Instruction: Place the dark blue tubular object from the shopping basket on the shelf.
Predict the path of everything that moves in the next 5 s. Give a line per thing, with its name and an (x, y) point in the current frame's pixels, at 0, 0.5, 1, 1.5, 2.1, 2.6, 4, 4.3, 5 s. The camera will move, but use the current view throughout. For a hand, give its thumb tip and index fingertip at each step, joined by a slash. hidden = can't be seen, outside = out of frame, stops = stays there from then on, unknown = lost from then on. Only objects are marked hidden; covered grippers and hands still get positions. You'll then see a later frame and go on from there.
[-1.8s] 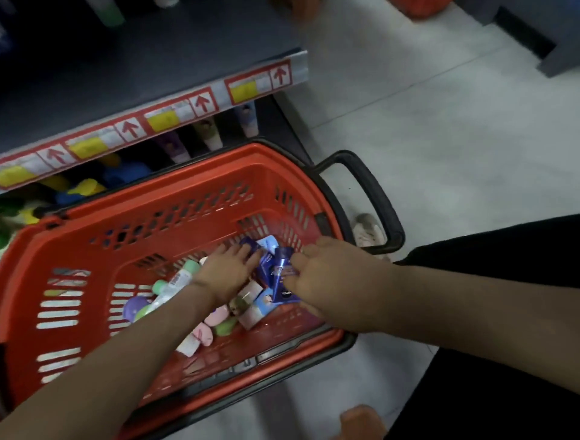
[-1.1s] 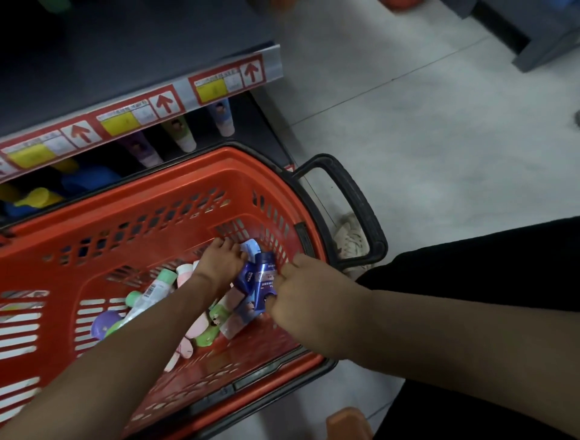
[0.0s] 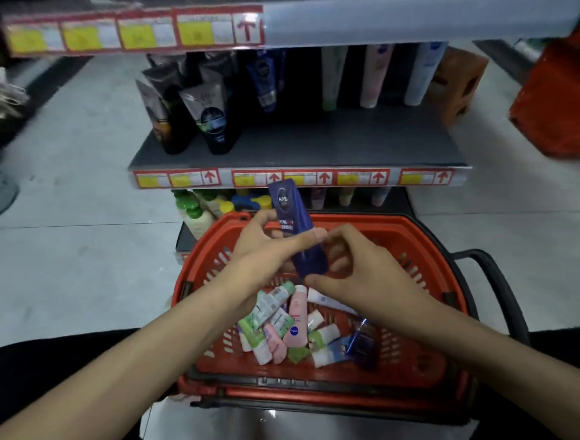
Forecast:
dark blue Nivea Men tube: (297, 227) (288, 210) (332, 218) (330, 198) (305, 186) (270, 105) (269, 99) stops
left hand: (325, 233)/(298, 214) (321, 241)/(306, 229) (322, 249)/(322, 231) (322, 227)/(320, 203) (298, 212)/(294, 193) (270, 147)/(267, 115) (299, 153)/(306, 131) (320, 226)/(335, 210) (353, 318)/(339, 320)
right hand: (303, 276)/(319, 243) (313, 253)/(314, 236) (351, 264)/(324, 241) (353, 248)/(334, 214) (317, 229)/(332, 194) (273, 151)/(283, 125) (329, 178)/(337, 137) (366, 255)/(367, 209) (431, 298)/(416, 287)

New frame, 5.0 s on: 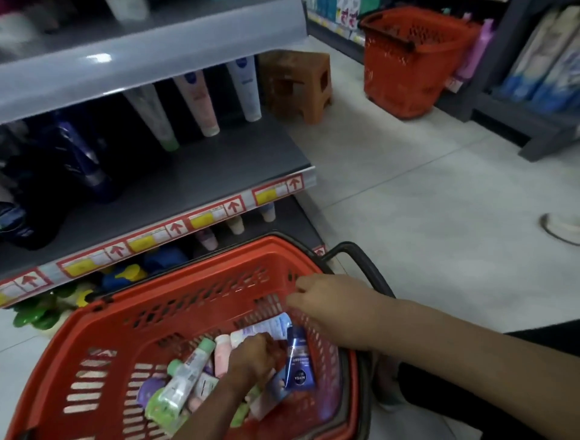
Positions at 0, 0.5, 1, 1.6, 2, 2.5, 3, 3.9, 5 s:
dark blue Nivea Men tube: (298, 359) (298, 359) (279, 355) (198, 341) (133, 316) (128, 299) (140, 250) (103, 246) (65, 187)
left hand: (282, 350)/(272, 357) (299, 368)/(293, 358) (279, 348)/(272, 346) (208, 330)/(195, 324) (139, 285)/(123, 317) (72, 269)/(124, 269) (113, 271)/(123, 261) (103, 274)/(120, 250) (58, 210)/(78, 214)
right hand: (320, 313)/(302, 308) (333, 321)/(307, 312) (330, 323)/(314, 320) (255, 331)/(238, 304) (160, 340)/(153, 279) (143, 317)/(133, 292) (168, 259)/(151, 258) (114, 275)/(125, 236) (80, 219)/(78, 190)

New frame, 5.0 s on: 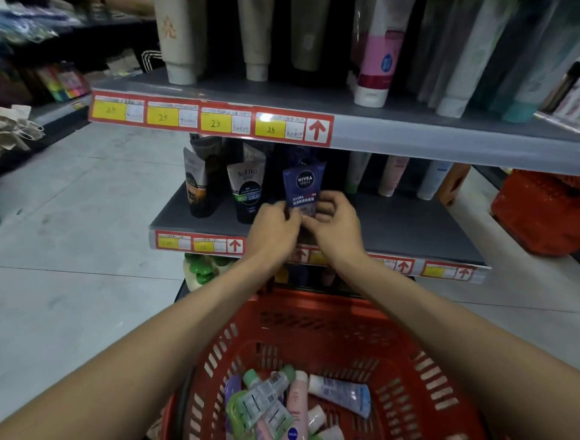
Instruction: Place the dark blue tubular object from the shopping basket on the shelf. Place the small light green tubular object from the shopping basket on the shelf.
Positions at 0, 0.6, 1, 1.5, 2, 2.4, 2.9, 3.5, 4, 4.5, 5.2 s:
light green and white tube: (263, 395) (263, 395) (263, 395) (263, 395) (263, 395) (263, 395) (263, 395) (263, 395) (312, 382) outside (420, 383)
left hand: (297, 205)/(295, 212) (292, 205)/(291, 205) (298, 220)/(289, 212) (323, 294)/(330, 280) (304, 338)/(314, 333) (281, 372)/(284, 366) (264, 393)/(262, 364) (322, 391)/(319, 371) (320, 400)/(302, 386) outside (396, 354)/(400, 366)
right hand: (302, 218)/(314, 197) (291, 217)/(305, 198) (323, 226)/(332, 198) (404, 292)/(402, 263) (417, 356)/(408, 331) (448, 436)/(423, 407) outside outside/(480, 427) outside outside (428, 420)/(435, 376)

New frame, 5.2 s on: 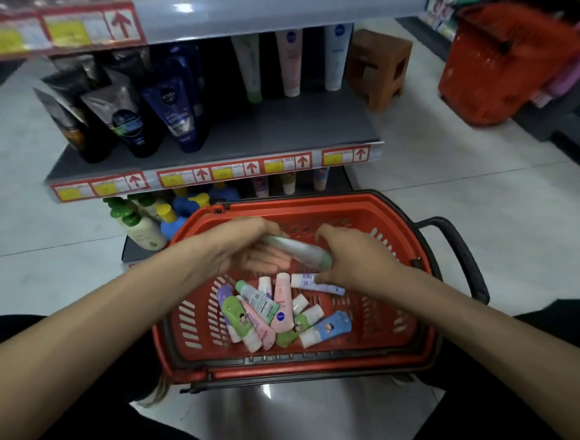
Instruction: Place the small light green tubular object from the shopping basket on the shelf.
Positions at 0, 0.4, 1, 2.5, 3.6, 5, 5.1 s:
light green and white tube: (297, 251) (264, 215) (266, 170) (255, 160) (248, 98) (242, 76) (240, 75)
left hand: (282, 235)/(291, 245) (235, 181)/(261, 213) (253, 185)/(263, 173) (243, 177)/(273, 167) (247, 115)/(251, 110) (248, 103)/(246, 92) (247, 104)/(244, 92)
right hand: (313, 278)/(320, 245) (273, 237)/(278, 216) (274, 187)/(269, 178) (271, 189)/(270, 161) (256, 124)/(261, 109) (255, 103)/(266, 86) (264, 108)/(269, 86)

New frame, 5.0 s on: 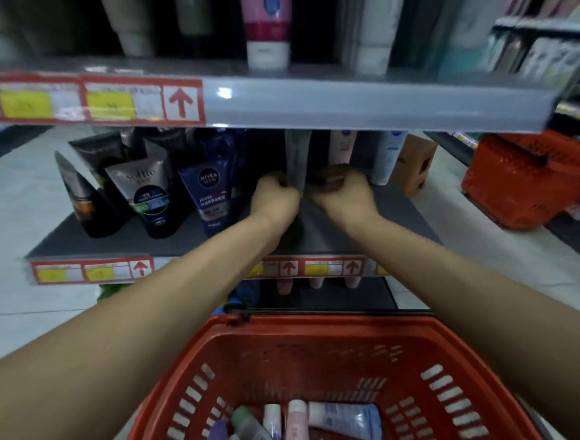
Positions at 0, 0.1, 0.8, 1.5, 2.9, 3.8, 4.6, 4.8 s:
light green and white tube: (251, 426) (251, 426) (251, 426) outside (338, 380) (374, 318) (345, 295) (317, 273)
left hand: (298, 192)/(295, 179) (301, 197)/(296, 180) (285, 373)/(310, 357) outside/(272, 424) (345, 380)/(339, 385) (362, 333)/(365, 320) (331, 323)/(325, 307) (298, 299)/(302, 282)
right hand: (305, 192)/(319, 175) (318, 202)/(328, 178) (390, 414)/(377, 365) outside outside/(376, 386) (385, 367)/(369, 323) (357, 349)/(345, 291) (333, 324)/(331, 275)

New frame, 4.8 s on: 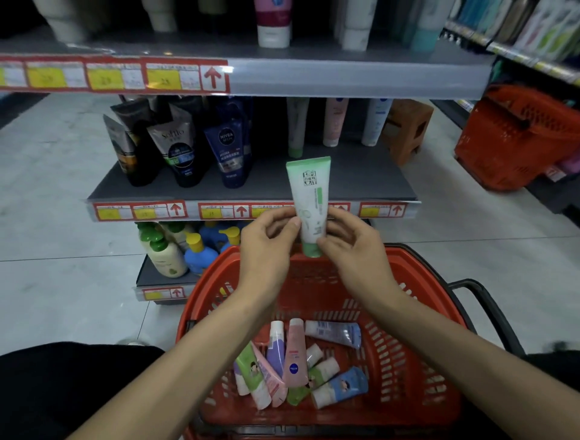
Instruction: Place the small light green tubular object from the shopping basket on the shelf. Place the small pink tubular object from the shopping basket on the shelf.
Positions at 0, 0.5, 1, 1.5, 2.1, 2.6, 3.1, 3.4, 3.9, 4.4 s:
light green and white tube: (310, 205) (297, 151) (299, 127) (295, 132) (293, 146) stops
pink Nivea tube: (295, 354) (295, 354) (295, 354) (295, 354) (295, 354) (295, 354) (295, 354) (295, 354) (319, 366) (326, 343)
left hand: (296, 221)/(299, 210) (292, 165)/(289, 158) (289, 147)/(284, 139) (287, 158)/(278, 148) (286, 215)/(288, 209) (248, 323)/(242, 320) (270, 321)/(264, 307) (305, 340)/(306, 332) (329, 346)/(340, 342) (339, 339)/(337, 325)
right hand: (320, 237)/(320, 205) (298, 178)/(299, 152) (298, 154)/(301, 148) (299, 162)/(303, 156) (362, 222)/(358, 202) (385, 355)/(377, 334) (432, 362)/(418, 345) (451, 372)/(441, 356) (453, 382)/(451, 369) (442, 366)/(435, 350)

